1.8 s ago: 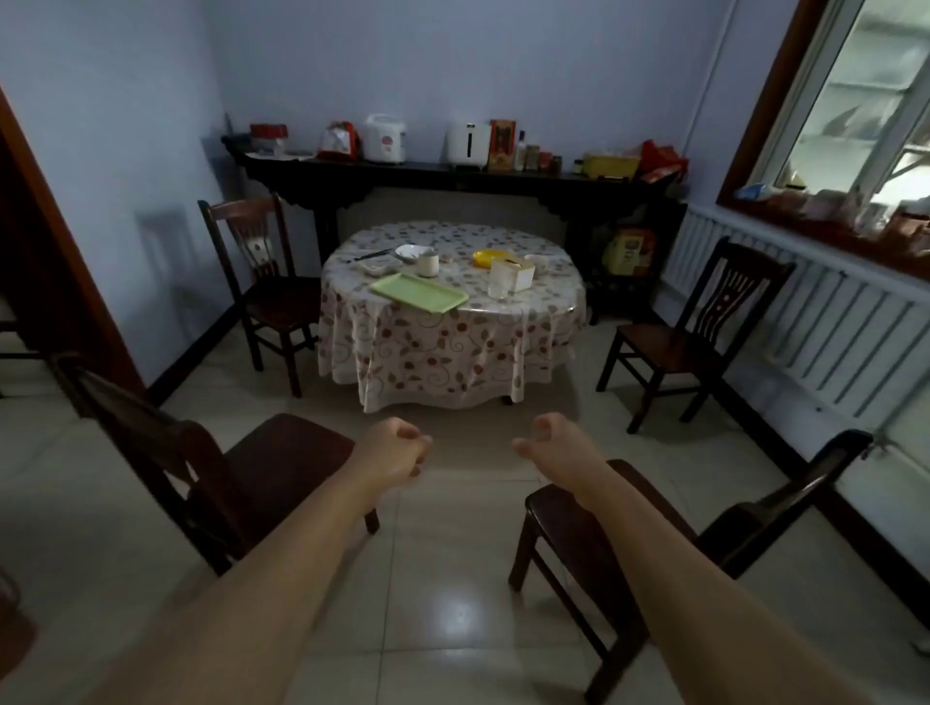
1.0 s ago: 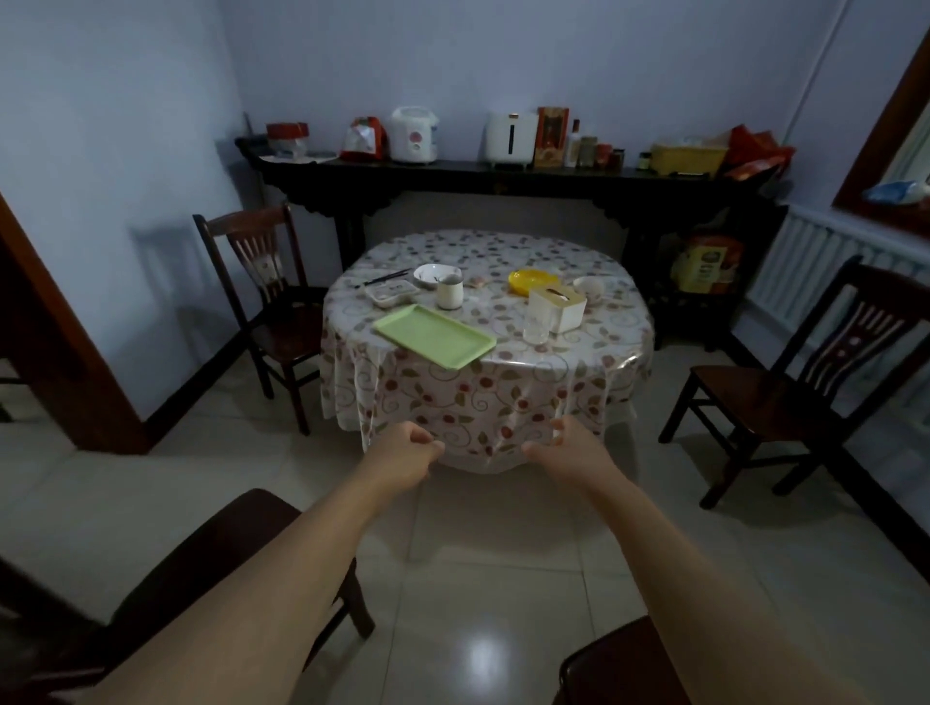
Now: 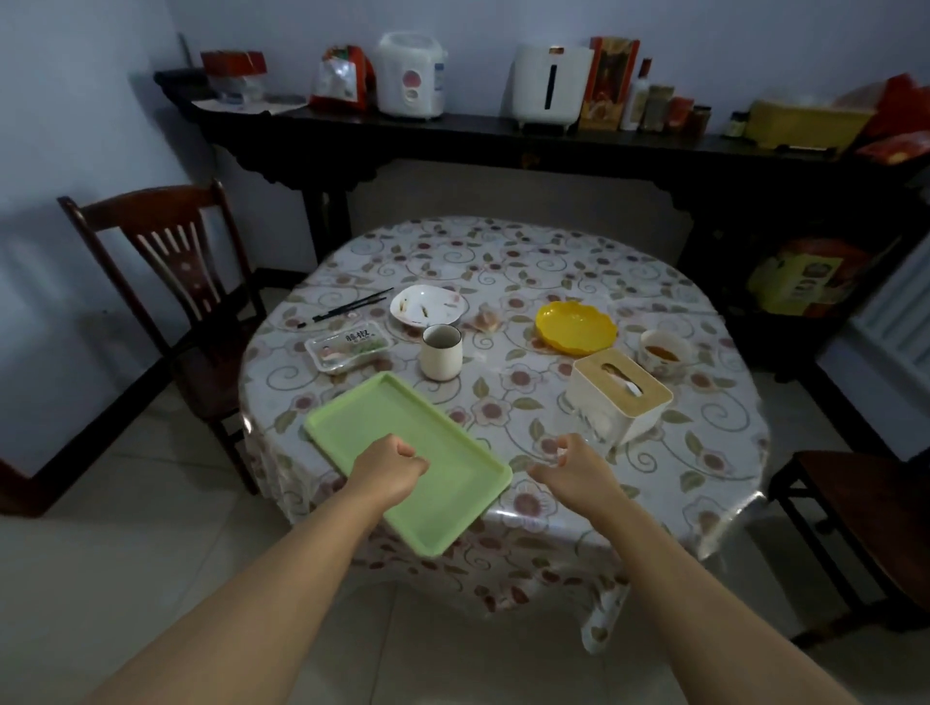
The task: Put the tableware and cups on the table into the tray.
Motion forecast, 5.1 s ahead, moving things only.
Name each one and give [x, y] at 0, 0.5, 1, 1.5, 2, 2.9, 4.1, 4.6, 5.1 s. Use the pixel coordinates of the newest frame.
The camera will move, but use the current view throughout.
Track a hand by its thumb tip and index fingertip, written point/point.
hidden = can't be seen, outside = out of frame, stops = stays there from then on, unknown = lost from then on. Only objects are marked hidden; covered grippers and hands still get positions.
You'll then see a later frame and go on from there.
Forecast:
light green rectangular tray: [408, 459] [408, 459] [406, 461] [418, 466] [516, 489] [534, 475] [527, 459] stops
clear drinking glass: [593, 433] [593, 433] [593, 433] [577, 443] [588, 400] [499, 392] stops
white mug with dark rim: [440, 353] [440, 353] [440, 353] [440, 353] [440, 353] [440, 353] [440, 346] [523, 320] [543, 382]
left hand: [424, 455]/[412, 452] [384, 448]/[360, 441] [377, 472]/[333, 467] [383, 494]/[342, 499] [462, 496]/[430, 478] [470, 455]/[462, 459] [411, 380]/[394, 362] [442, 367]/[429, 352] [464, 379]/[453, 362]
right hand: [528, 463]/[554, 439] [489, 444]/[513, 424] [552, 431]/[569, 391] [579, 443]/[570, 409] [595, 403]/[590, 361] [496, 389]/[498, 353] [428, 351]/[450, 316] [504, 323]/[535, 289] [527, 383]/[553, 348]

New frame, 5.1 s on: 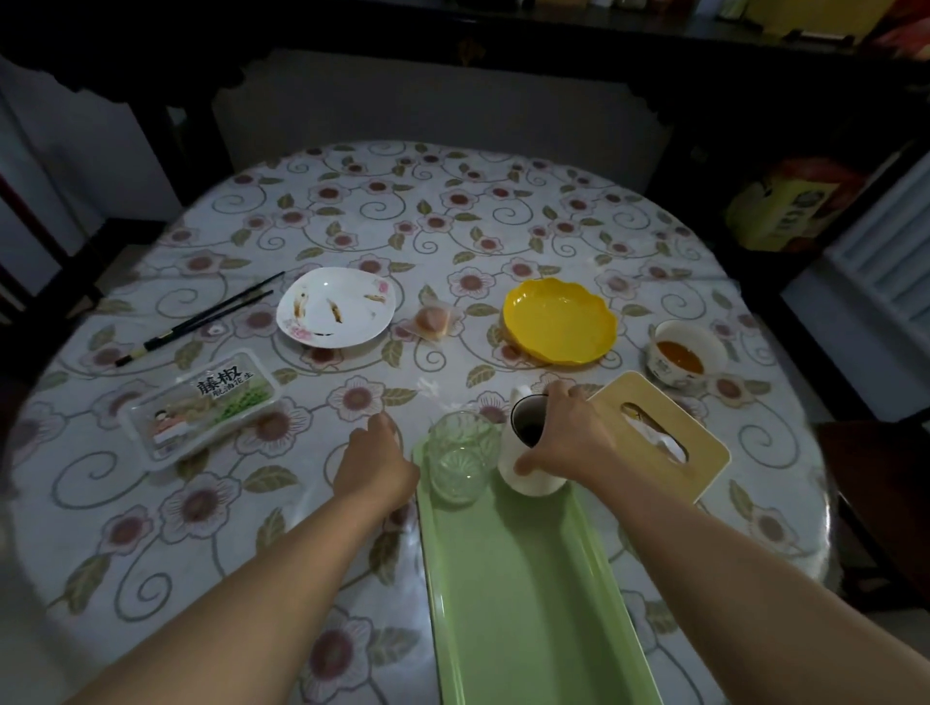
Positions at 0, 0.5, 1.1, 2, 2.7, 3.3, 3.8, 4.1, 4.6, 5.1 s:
yellow scalloped plate: [559, 321] [559, 321] [559, 321] [562, 320] [452, 286] [323, 286] [276, 294] [236, 295] [241, 290] [389, 295]
white floral plate: [336, 307] [336, 307] [336, 307] [336, 307] [336, 307] [336, 307] [336, 307] [339, 306] [364, 221] [386, 252]
small pastry in clear wrapper: [432, 320] [432, 320] [432, 320] [432, 320] [433, 303] [435, 288] [320, 305] [282, 300] [288, 299] [428, 317]
left hand: [407, 464]/[385, 427] [409, 458]/[390, 422] [504, 374]/[480, 348] [533, 346]/[496, 337] [404, 315]/[378, 306] [283, 330]/[247, 320] [234, 335]/[196, 323] [192, 345]/[147, 337] [198, 339]/[143, 326] [341, 286]/[326, 294]
right hand: [513, 467]/[548, 391] [508, 480]/[537, 401] [591, 378]/[628, 334] [611, 337]/[640, 297] [523, 293]/[531, 284] [428, 301]/[439, 275] [382, 279]/[405, 268] [388, 326]/[400, 324] [422, 267]/[424, 256] [458, 273]/[443, 269]

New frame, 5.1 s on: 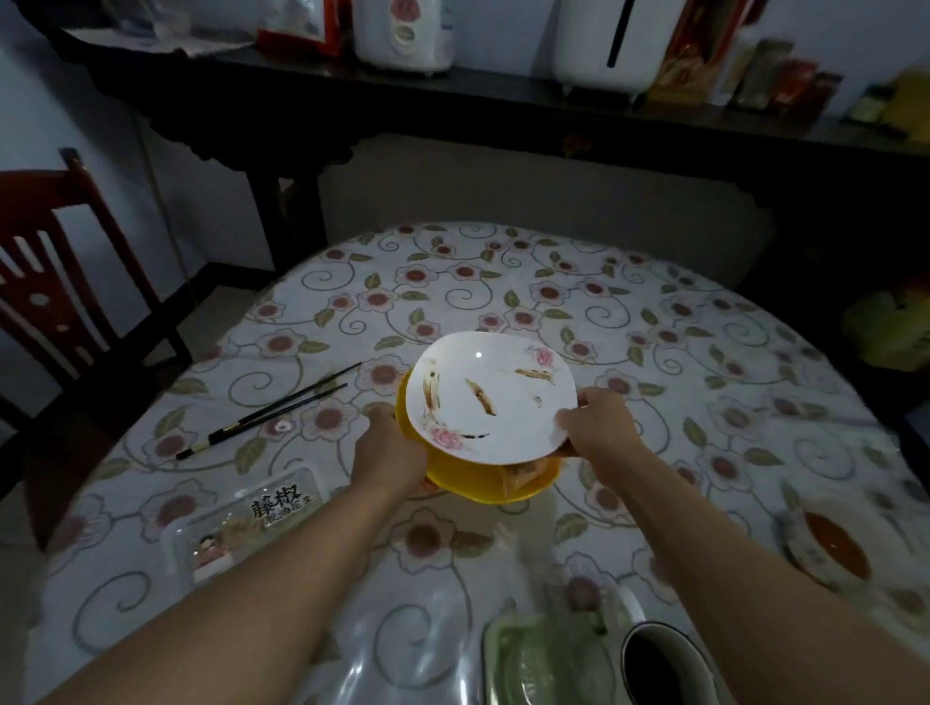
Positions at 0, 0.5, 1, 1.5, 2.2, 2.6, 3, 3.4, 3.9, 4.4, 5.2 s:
yellow scalloped plate: [482, 436] [625, 447] [685, 469] [716, 475] [704, 451] [690, 437] [696, 439] [720, 454] [735, 466] [722, 474] [737, 518]
white floral plate: [491, 397] [631, 415] [680, 436] [718, 445] [713, 426] [697, 414] [698, 417] [727, 431] [744, 456] [726, 465] [750, 505]
small pastry in clear wrapper: [526, 471] [665, 497] [723, 513] [779, 528] [817, 509] [862, 491] [918, 443] [799, 478] [815, 497] [801, 501] [867, 585]
small white bowl of tea: [838, 548] [838, 548] [838, 548] [838, 548] [838, 548] [838, 548] [838, 548] [838, 548] [838, 548] [840, 537] outside
left hand: [430, 422]/[410, 423] [559, 435]/[539, 438] [618, 458]/[590, 450] [653, 465]/[627, 453] [631, 458]/[615, 449] [608, 456]/[597, 431] [612, 452]/[602, 432] [647, 453]/[634, 438] [668, 473]/[658, 456] [658, 487]/[653, 474] [644, 534]/[630, 506]
right hand: [568, 421]/[550, 412] [720, 411]/[725, 426] [846, 530]/[891, 506] [807, 513]/[797, 509] [863, 484]/[867, 495] [923, 470]/[909, 472] outside [868, 491]/[864, 500] [839, 563]/[900, 502] [802, 552]/[857, 483] [920, 623]/outside

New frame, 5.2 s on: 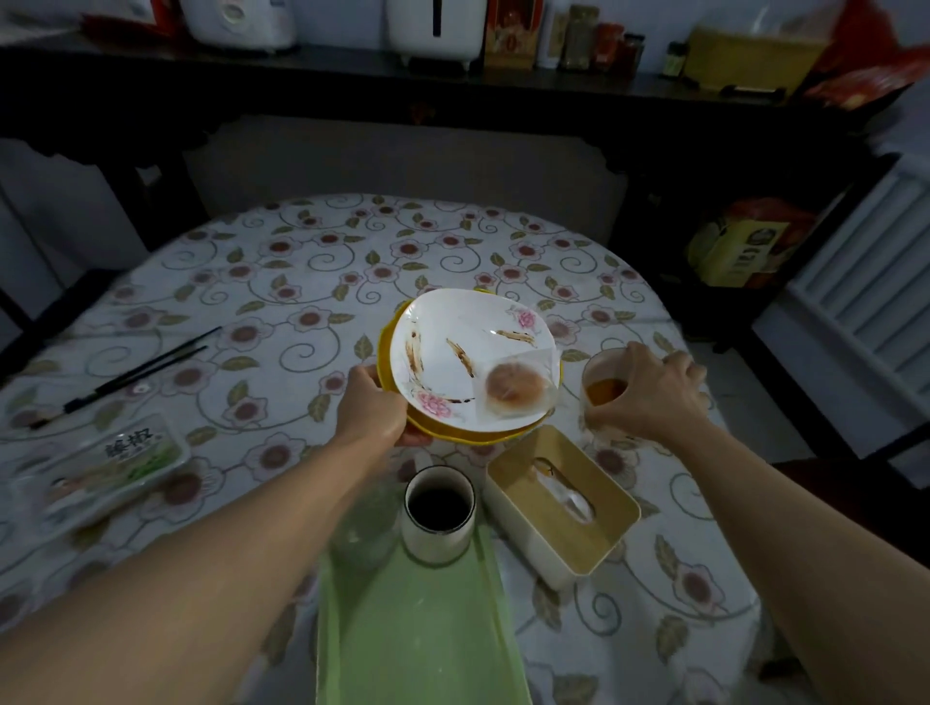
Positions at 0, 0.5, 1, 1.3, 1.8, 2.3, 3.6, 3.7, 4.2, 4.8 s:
yellow scalloped plate: [468, 371] [410, 489] [428, 648] [431, 685] [432, 673] [430, 680] [449, 670] stops
white floral plate: [474, 359] [419, 477] [435, 638] [436, 678] [441, 668] [437, 674] [455, 659] stops
small pastry in clear wrapper: [514, 384] [450, 545] outside outside outside outside outside stops
small white bowl of tea: [616, 392] [583, 495] [568, 591] [523, 628] [437, 631] [407, 618] [432, 657] stops
pair of black chopsticks: [128, 378] [128, 378] [128, 378] [128, 378] [128, 378] [128, 378] [128, 378] [128, 378] [128, 378] [166, 377]
left hand: [397, 391]/[389, 375] [310, 535]/[294, 520] outside/[313, 694] outside outside outside [183, 550]/[178, 580] [174, 509]/[160, 551] [110, 403]/[119, 382] [120, 398]/[103, 382]
right hand: [584, 416]/[628, 353] [542, 529]/[603, 429] [525, 652]/[581, 515] [484, 702]/[535, 560] outside/[447, 564] [356, 696]/[414, 561] [268, 565]/[295, 514] [238, 528]/[270, 483] [180, 412]/[208, 391] [208, 409]/[214, 401]

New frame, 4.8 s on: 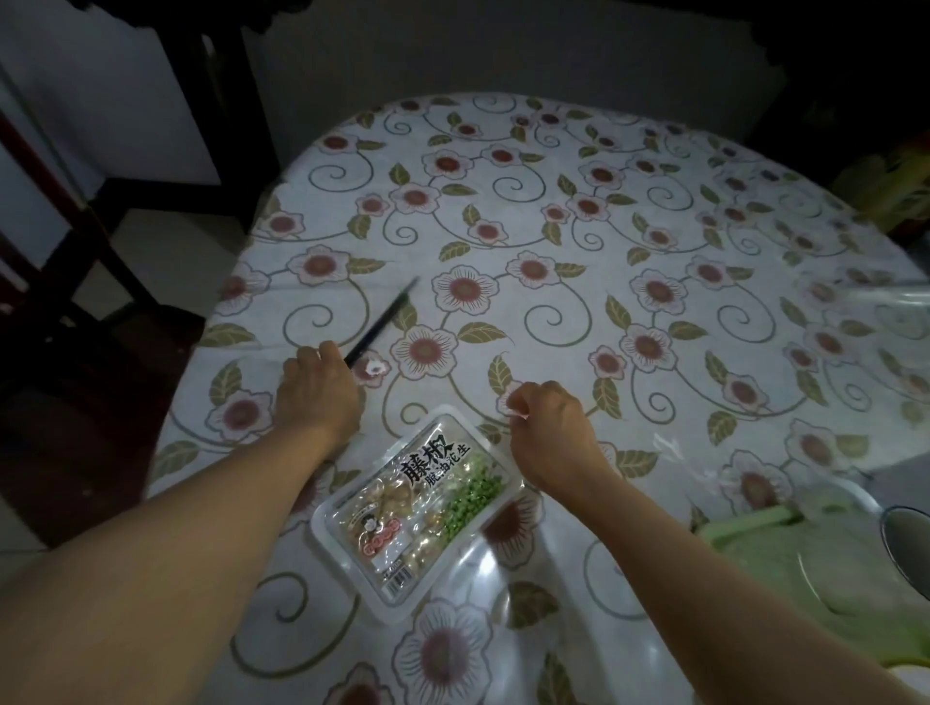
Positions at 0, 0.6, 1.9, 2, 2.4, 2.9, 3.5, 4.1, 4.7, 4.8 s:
pair of black chopsticks: [363, 345] [333, 325] [612, 312] [665, 324] outside outside outside outside outside outside
clear plastic peanut box with label: [417, 509] [418, 508] [619, 305] stops
left hand: [355, 383]/[322, 359] [306, 372]/[303, 352] [601, 363]/[614, 359] [651, 387]/[659, 376] [902, 617]/outside outside/[905, 675] outside outside outside outside
right hand: [523, 412]/[510, 395] [490, 429]/[492, 426] [743, 340]/[731, 338] [772, 356]/[753, 371] [913, 524]/outside outside outside outside outside outside

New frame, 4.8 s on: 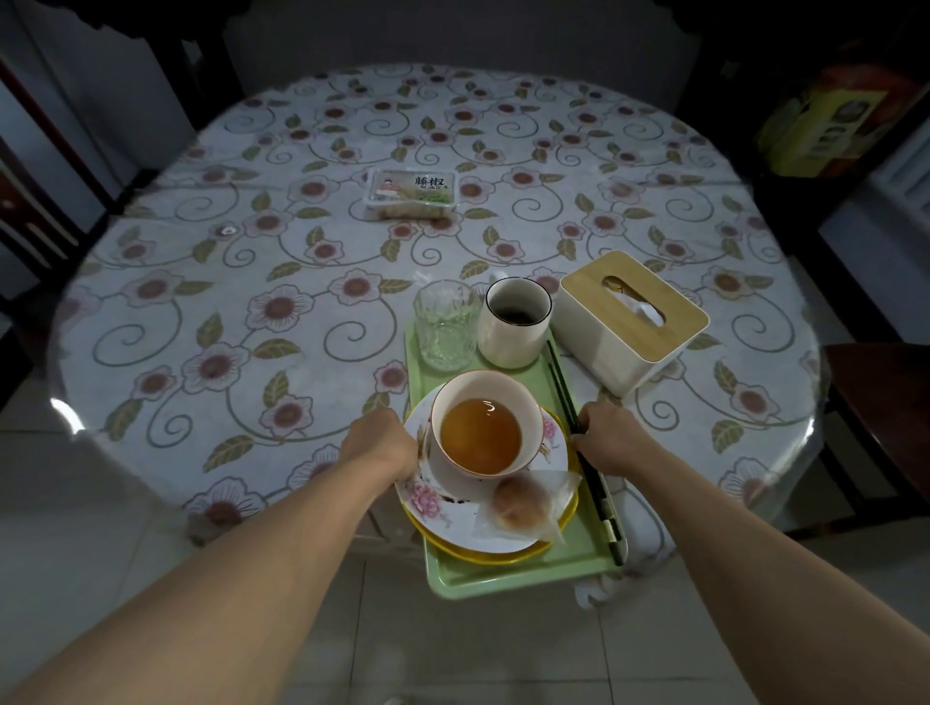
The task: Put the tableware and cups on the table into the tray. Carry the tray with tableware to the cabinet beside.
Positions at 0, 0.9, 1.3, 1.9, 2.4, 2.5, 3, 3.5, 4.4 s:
light green rectangular tray: [506, 455] [509, 456] [509, 451] [510, 445] [468, 467] [458, 472] [431, 465] [424, 464] [419, 447]
white mug with dark rim: [514, 321] [514, 321] [514, 321] [514, 321] [510, 335] [505, 342] [492, 355] stops
yellow scalloped plate: [488, 480] [488, 480] [488, 480] [488, 480] [443, 481] [426, 485] [352, 471] [357, 472] [399, 476]
white floral plate: [482, 468] [482, 468] [482, 468] [482, 468] [448, 473] [430, 476] [359, 464] [362, 466] [406, 470]
small pastry in clear wrapper: [520, 503] [520, 503] [520, 503] [520, 503] [475, 507] [454, 514] [376, 506] [372, 509] [387, 515]
small white bowl of tea: [484, 430] [484, 430] [484, 430] [484, 430] [461, 425] [449, 430] [405, 425] stops
pair of black chopsticks: [584, 448] [581, 453] [581, 453] [581, 453] [538, 486] [522, 496] [468, 508] [465, 498] [464, 485]
left hand: [395, 453]/[396, 440] [412, 405]/[407, 427] [399, 413]/[400, 444] [415, 409]/[409, 434] [372, 404]/[373, 445] [357, 403]/[356, 447] [319, 392]/[323, 395] [284, 424]/[256, 441] [304, 525]/[250, 550]
right hand: [575, 432]/[582, 437] [584, 413]/[578, 406] [567, 383]/[567, 406] [550, 380]/[550, 381] [538, 405]/[551, 404] [527, 416]/[546, 415] [483, 434]/[516, 445] [537, 376]/[540, 357] [529, 341]/[526, 328]

